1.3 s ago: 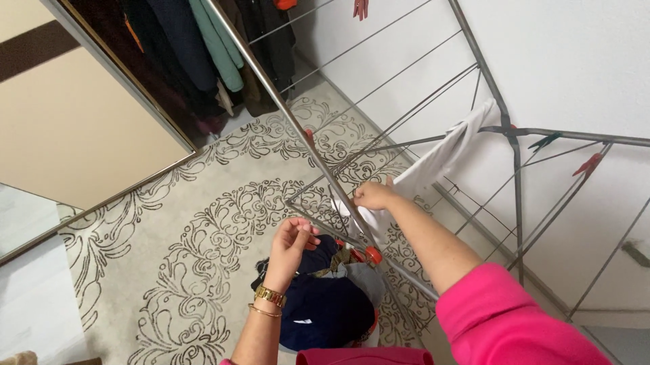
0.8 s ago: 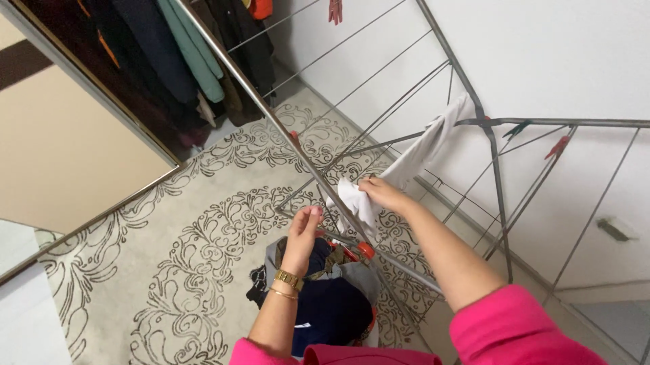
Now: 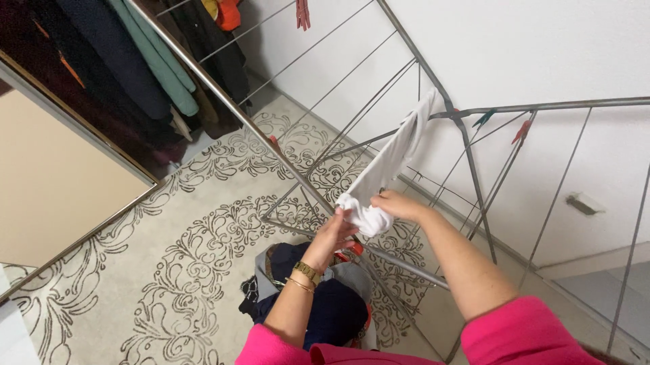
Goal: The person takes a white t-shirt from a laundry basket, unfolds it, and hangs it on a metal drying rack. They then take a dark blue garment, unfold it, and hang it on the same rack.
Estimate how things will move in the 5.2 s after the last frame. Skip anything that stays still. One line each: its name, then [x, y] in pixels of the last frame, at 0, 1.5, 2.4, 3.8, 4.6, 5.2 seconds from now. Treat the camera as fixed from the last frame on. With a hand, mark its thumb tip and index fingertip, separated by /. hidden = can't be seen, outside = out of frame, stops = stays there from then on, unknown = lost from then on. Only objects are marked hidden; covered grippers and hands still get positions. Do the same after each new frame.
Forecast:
white t-shirt: [388, 167] [395, 156] [397, 152] [390, 160] [412, 133] [442, 107]
left hand: [341, 206]/[352, 210] [369, 210]/[355, 212] [360, 218]/[363, 217] [334, 210]/[333, 208] [383, 150]/[389, 143] [428, 116]/[432, 113]
right hand: [362, 203]/[367, 214] [369, 186]/[374, 192] [375, 171]/[382, 177] [385, 170]/[383, 168] [446, 138]/[442, 132] [461, 119]/[457, 115]

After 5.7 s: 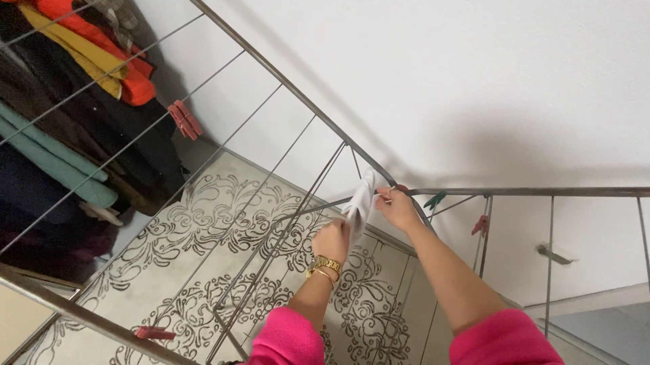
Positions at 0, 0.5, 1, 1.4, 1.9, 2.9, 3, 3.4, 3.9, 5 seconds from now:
white t-shirt: [357, 211] [348, 217] [348, 221] [362, 214] [347, 211] [354, 215] [353, 216] [346, 226] [320, 260] [314, 261]
left hand: [351, 226]/[346, 227] [337, 252]/[335, 228] [342, 258]/[336, 229] [343, 256]/[336, 228] [343, 255]/[336, 227] [339, 257]/[337, 233] [338, 257]/[335, 234] [333, 269]/[326, 245] [333, 313]/[295, 280] [330, 308]/[306, 275]
right hand: [380, 201]/[378, 192] [363, 192]/[371, 179] [358, 190]/[362, 191] [391, 169]/[388, 169] [380, 200]/[387, 192] [371, 178]/[373, 176] [373, 173]/[373, 170] [379, 177]/[373, 173] [328, 224]/[318, 203] [344, 216]/[338, 201]

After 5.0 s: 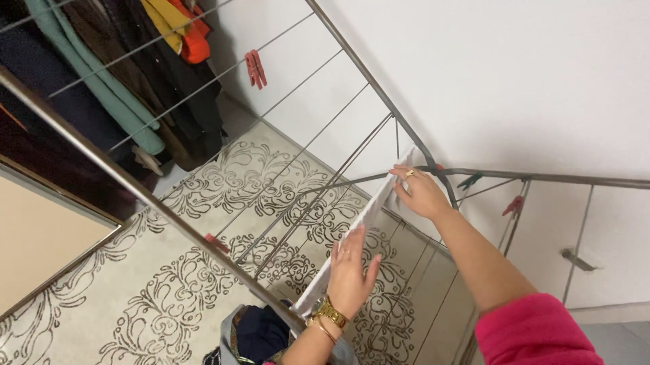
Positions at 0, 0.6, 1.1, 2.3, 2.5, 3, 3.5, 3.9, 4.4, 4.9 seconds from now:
white t-shirt: [364, 221] [353, 236] [370, 230] stops
dark blue garment: [262, 345] [262, 345] [262, 345] [262, 345] [262, 345] [262, 345] [262, 345] [262, 345] outside outside
left hand: [381, 255]/[362, 225] [315, 282]/[306, 254] [217, 349]/[204, 320] outside outside outside outside outside outside outside
right hand: [396, 185]/[390, 172] [362, 220]/[360, 202] [321, 265]/[326, 240] outside outside outside outside outside outside/[260, 362] outside

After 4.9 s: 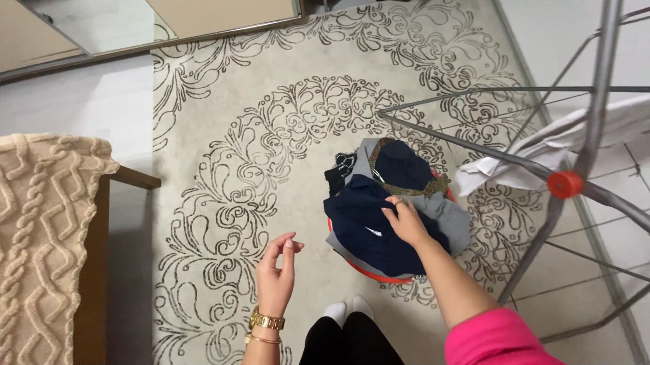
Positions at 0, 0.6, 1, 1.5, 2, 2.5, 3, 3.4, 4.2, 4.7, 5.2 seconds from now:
dark blue garment: [378, 231] [374, 253] [415, 308] [451, 339] [433, 306] [401, 318] [338, 312] [335, 296] outside outside [502, 336]
left hand: [289, 244]/[295, 237] [313, 244]/[325, 234] [406, 281]/[405, 220] [420, 222]/[418, 206] [349, 170]/[323, 175] [265, 93]/[246, 121] [26, 38]/[44, 71] [100, 84]/[95, 101] [518, 311]/[503, 241] outside/[560, 341] [515, 144]/[520, 97]
right hand: [385, 209]/[385, 202] [407, 231]/[404, 220] [424, 248]/[416, 233] [513, 236]/[506, 222] [578, 159]/[562, 148] [476, 272]/[474, 256] [481, 264]/[484, 251] [506, 225]/[498, 204] [527, 249]/[522, 222] outside [622, 215]/[569, 212]

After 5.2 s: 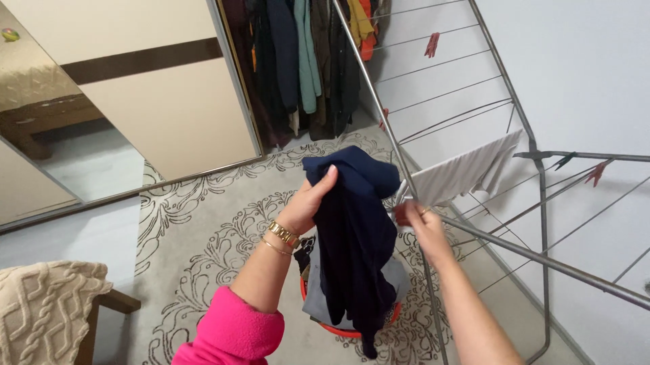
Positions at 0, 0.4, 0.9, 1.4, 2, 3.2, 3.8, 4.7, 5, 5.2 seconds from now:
dark blue garment: [352, 233] [335, 218] [330, 228] [361, 251] [371, 242] [326, 256] [342, 244] [370, 265] [362, 259] [359, 253]
left hand: [337, 171]/[344, 162] [317, 149]/[322, 142] [301, 145]/[304, 144] [335, 208]/[328, 210] [370, 230]/[351, 187] [321, 156]/[329, 152] [315, 160]/[323, 168] [356, 207]/[359, 196] [360, 198]/[357, 192] [348, 221]/[344, 212]
right hand: [407, 202]/[396, 209] [370, 221]/[366, 218] [364, 202]/[363, 207] [382, 169]/[383, 179] [392, 162]/[398, 176] [353, 246]/[367, 210] [388, 207]/[381, 203] [373, 210]/[380, 186] [363, 204]/[368, 199] [361, 183]/[365, 178]

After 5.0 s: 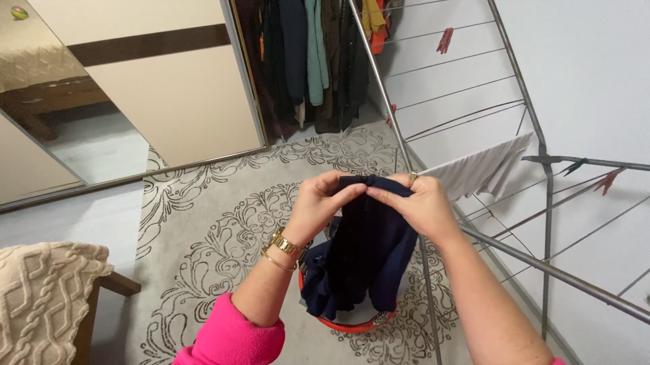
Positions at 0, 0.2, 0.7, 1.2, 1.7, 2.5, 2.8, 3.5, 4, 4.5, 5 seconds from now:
dark blue garment: [363, 248] [360, 242] [365, 221] [367, 214] [370, 202] [316, 209] [307, 200] [283, 190] [268, 127] [266, 161] [281, 216]
left hand: [363, 188]/[360, 182] [350, 210]/[346, 202] [318, 246]/[314, 229] [323, 235]/[314, 226] [274, 210]/[276, 206] [233, 182]/[232, 173] [210, 154]/[208, 149] [186, 145]/[193, 144] [147, 58]/[156, 44] [196, 193]/[203, 191] [208, 157]/[212, 153]
right hand: [366, 194]/[371, 188] [365, 173]/[369, 168] [365, 128]/[373, 124] [375, 114]/[385, 112] [409, 93]/[419, 101] [404, 127]/[406, 119] [389, 125]/[388, 119] [362, 129]/[361, 128] [368, 56]/[358, 40] [354, 186]/[353, 185] [365, 153]/[363, 147]

